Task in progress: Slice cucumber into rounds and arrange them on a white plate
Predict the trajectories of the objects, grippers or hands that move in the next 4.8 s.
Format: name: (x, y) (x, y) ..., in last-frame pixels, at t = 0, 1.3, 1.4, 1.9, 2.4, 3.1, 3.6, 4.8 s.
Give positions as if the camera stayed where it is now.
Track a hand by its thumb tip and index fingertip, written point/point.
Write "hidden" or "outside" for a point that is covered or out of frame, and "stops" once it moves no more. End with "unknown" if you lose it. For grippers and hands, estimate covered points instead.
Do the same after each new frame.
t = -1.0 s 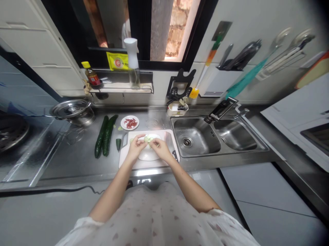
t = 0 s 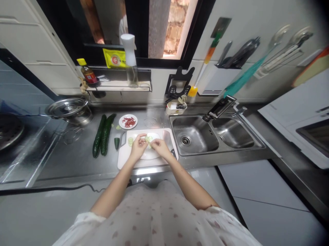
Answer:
thin cucumber slice: (149, 139) (150, 149) (150, 149) (149, 151) stops
left hand: (149, 141)/(146, 135) (146, 151)/(148, 147) (146, 151)/(148, 148) (147, 151)/(148, 149) (147, 151)/(148, 150) (148, 152)/(147, 150) (147, 151)/(147, 148) (131, 144)/(127, 144)
right hand: (152, 143)/(150, 145) (152, 153)/(152, 154) (152, 153)/(152, 154) (151, 155)/(150, 156) (150, 156)/(150, 156) (151, 155)/(150, 156) (152, 154)/(151, 153) (153, 154)/(152, 155)

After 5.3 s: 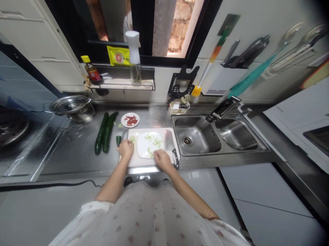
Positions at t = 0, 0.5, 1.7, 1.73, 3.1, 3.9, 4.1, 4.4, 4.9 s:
thin cucumber slice: (132, 140) (134, 140) (147, 140) (147, 140) (148, 139) (147, 140) (147, 140) (147, 141) (149, 148)
left hand: (132, 143)/(131, 143) (135, 139)/(133, 140) (144, 138)/(145, 140) (144, 138)/(146, 139) (149, 142)/(146, 135) (149, 143)/(146, 137) (148, 144)/(146, 139) (148, 145)/(145, 140) (146, 148)/(145, 147)
right hand: (155, 153)/(153, 154) (155, 152)/(153, 153) (151, 138)/(150, 140) (151, 138)/(150, 140) (151, 142)/(150, 143) (151, 141)/(150, 142) (151, 141)/(150, 143) (151, 141)/(151, 142) (152, 144)/(151, 146)

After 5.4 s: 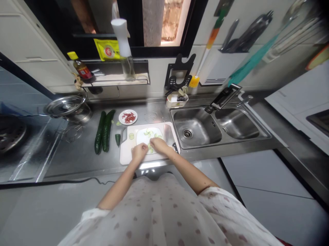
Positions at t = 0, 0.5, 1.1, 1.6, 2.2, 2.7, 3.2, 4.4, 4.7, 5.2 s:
thin cucumber slice: (132, 137) (132, 137) (132, 137) (132, 137) (132, 137) (132, 137) (132, 137) (131, 136) (132, 136) (147, 141)
left hand: (147, 147)/(147, 148) (146, 148)/(147, 148) (147, 153)/(150, 149) (146, 153)/(151, 150) (147, 152)/(151, 150) (147, 152)/(150, 151) (147, 151)/(150, 151) (131, 137)/(130, 137) (132, 137)/(133, 136) (145, 142)/(145, 141)
right hand: (152, 143)/(152, 145) (152, 144)/(152, 145) (152, 145)/(152, 145) (154, 145)/(154, 145) (155, 147)/(155, 147) (155, 145)/(154, 145) (158, 144)/(156, 143) (159, 147)/(157, 146) (157, 147)/(154, 146) (150, 143)/(147, 140)

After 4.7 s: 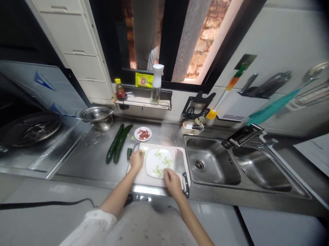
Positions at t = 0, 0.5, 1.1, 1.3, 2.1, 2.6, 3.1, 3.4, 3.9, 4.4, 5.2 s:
thin cucumber slice: (142, 154) (157, 164) (154, 162) (155, 160) (154, 159) (154, 157) (154, 155) (154, 155) (154, 154) (153, 156) (152, 159)
left hand: (142, 154)/(143, 154) (155, 164)/(156, 163) (153, 159)/(153, 160) (153, 157)/(154, 158) (154, 159)/(153, 155) (155, 160)/(153, 152) (154, 158)/(153, 152) (153, 157)/(153, 151) (153, 155)/(153, 150) (150, 158)/(152, 154) (148, 159)/(151, 155)
right hand: (166, 172)/(163, 170) (160, 166)/(158, 162) (158, 161)/(156, 163) (157, 161)/(155, 161) (156, 162)/(154, 161) (156, 160)/(155, 162) (156, 159)/(155, 161) (155, 158)/(154, 161) (156, 157)/(155, 160) (155, 161)/(154, 163) (155, 160)/(154, 161)

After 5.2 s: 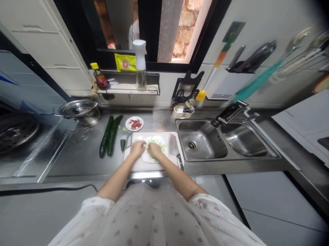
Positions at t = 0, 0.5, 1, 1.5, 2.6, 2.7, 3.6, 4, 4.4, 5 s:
thin cucumber slice: (136, 139) (136, 139) (136, 139) (136, 139) (136, 139) (136, 139) (135, 142) (136, 141) (142, 138) (144, 140)
left hand: (143, 147)/(146, 143) (144, 147)/(146, 146) (144, 147)/(145, 146) (146, 147)/(145, 145) (145, 146)/(145, 146) (145, 146)/(145, 145) (135, 143)/(134, 142) (138, 140)/(136, 140) (142, 137)/(141, 136) (147, 139)/(146, 138)
right hand: (150, 147)/(149, 148) (149, 148)/(147, 148) (148, 150)/(147, 150) (147, 150)/(147, 149) (151, 150)/(150, 150) (151, 150)/(151, 149) (161, 152)/(158, 152) (161, 153)/(158, 153) (157, 141)/(155, 139) (149, 137)/(148, 138)

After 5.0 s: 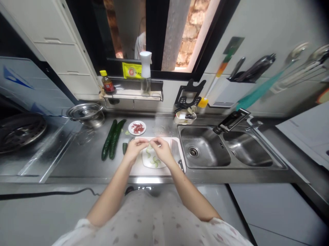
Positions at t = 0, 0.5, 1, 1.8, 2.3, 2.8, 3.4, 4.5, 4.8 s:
thin cucumber slice: (150, 142) (151, 142) (150, 143) (147, 141) (147, 142) (147, 144) (147, 150) stops
left hand: (150, 143)/(148, 142) (147, 140)/(149, 146) (149, 142)/(149, 139) (150, 143)/(147, 135) (149, 144)/(148, 138) (146, 147)/(145, 141) (145, 152)/(145, 151) (145, 157)/(149, 154) (145, 156)/(148, 155)
right hand: (152, 142)/(151, 142) (155, 139)/(153, 141) (153, 141)/(151, 143) (153, 142)/(152, 144) (152, 142)/(151, 144) (152, 146)/(151, 147) (150, 148)/(150, 150) stops

